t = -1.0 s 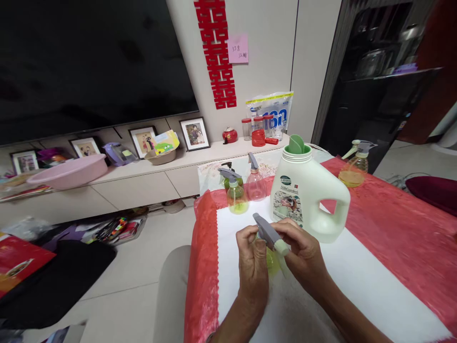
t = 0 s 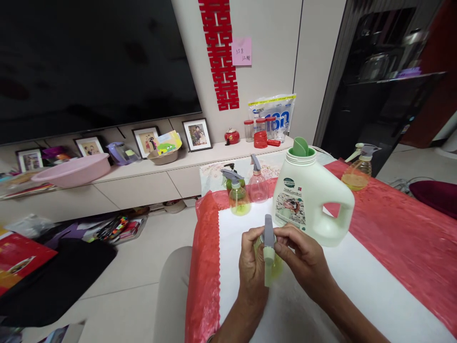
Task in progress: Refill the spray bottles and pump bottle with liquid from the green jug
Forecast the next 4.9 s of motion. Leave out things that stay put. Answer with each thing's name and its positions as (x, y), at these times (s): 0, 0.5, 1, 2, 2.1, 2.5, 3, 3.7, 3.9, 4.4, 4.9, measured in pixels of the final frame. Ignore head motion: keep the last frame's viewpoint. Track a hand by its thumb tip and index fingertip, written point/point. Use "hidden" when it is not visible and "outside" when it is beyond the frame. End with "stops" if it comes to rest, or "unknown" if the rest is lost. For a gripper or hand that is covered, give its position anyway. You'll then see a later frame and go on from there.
yellow translucent spray bottle: (274, 265) (272, 264) (271, 263) (271, 261) (271, 262) (269, 261) (270, 262) (270, 263) (269, 265) (270, 265) (267, 260)
grey and green trigger spray head: (268, 238) (264, 234) (260, 231) (264, 229) (264, 229) (262, 230) (265, 229) (267, 229) (265, 231) (266, 231) (262, 222)
left hand: (268, 242)/(266, 232) (263, 236)/(272, 230) (265, 239)/(266, 226) (260, 239)/(263, 235) (259, 239)/(263, 233) (259, 242)/(258, 232) (258, 240)/(263, 233) (258, 240)/(263, 234) (260, 243)/(260, 233) (263, 242)/(263, 236) (250, 235)/(258, 231)
right hand: (274, 242)/(269, 237) (269, 243)/(279, 253) (272, 243)/(278, 252) (272, 241)/(266, 237) (271, 242)/(266, 237) (268, 244)/(264, 234) (270, 245)/(266, 234) (270, 245)/(266, 233) (268, 245)/(266, 234) (268, 246)/(266, 236) (265, 247)/(263, 230)

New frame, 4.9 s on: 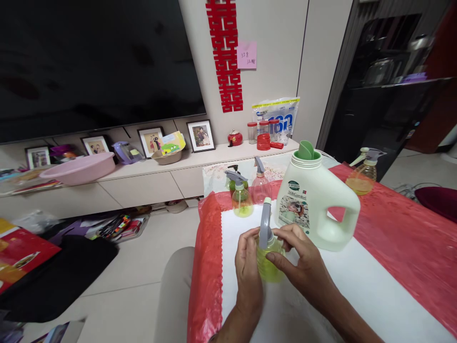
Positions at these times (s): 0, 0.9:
yellow translucent spray bottle: (271, 262) (279, 251)
grey and green trigger spray head: (266, 224) (298, 213)
right hand: (270, 249)/(267, 232) (274, 262)/(274, 230)

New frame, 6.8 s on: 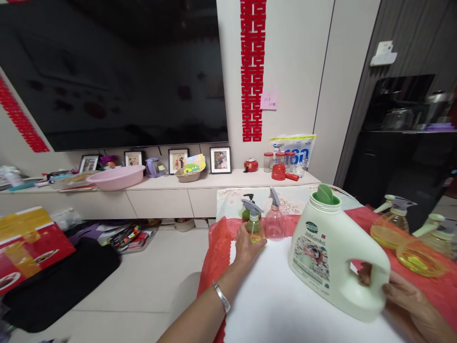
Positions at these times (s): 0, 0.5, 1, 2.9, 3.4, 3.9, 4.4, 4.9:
yellow translucent spray bottle: hidden (270, 261) (272, 272) hidden (276, 285) (276, 283) (277, 280) (277, 279)
grey and green trigger spray head: hidden (265, 228) (273, 243) (274, 253) (277, 255) (280, 255) (288, 261) (306, 247)
pale green detergent jug: hidden (335, 254) (318, 248) stops

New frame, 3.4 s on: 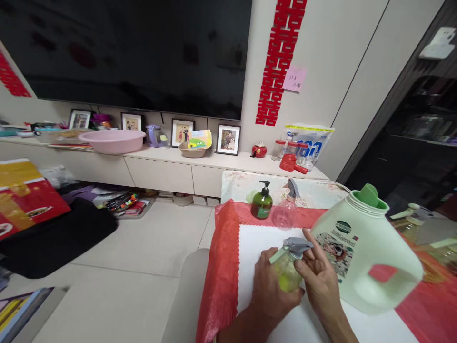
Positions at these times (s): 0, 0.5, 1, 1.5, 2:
yellow translucent spray bottle: (286, 273) (288, 271) (289, 269) (289, 268) (280, 260)
grey and green trigger spray head: (295, 247) (299, 248) (308, 255) (340, 248) hidden
right hand: (296, 259)/(304, 230) (295, 260)/(305, 230) (290, 264)/(304, 232) (313, 251)/(320, 227) unknown

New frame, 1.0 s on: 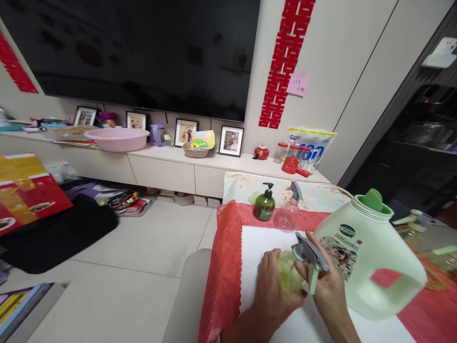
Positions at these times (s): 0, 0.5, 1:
yellow translucent spray bottle: (291, 272) (291, 270) (283, 262)
grey and green trigger spray head: (311, 257) (344, 251) hidden
left hand: (299, 285)/(283, 253) (299, 294)/(281, 253) (292, 282)/(273, 245)
right hand: (294, 266)/(307, 235) (317, 254)/(324, 230) unknown

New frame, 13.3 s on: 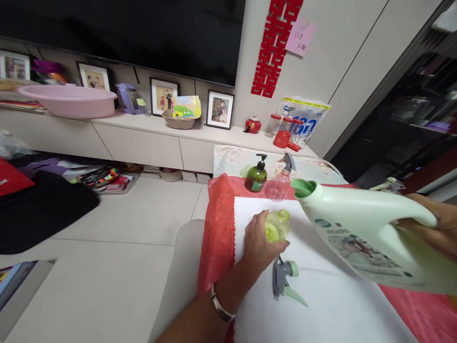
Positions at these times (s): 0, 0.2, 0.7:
pale green detergent jug: hidden (361, 218) (328, 207)

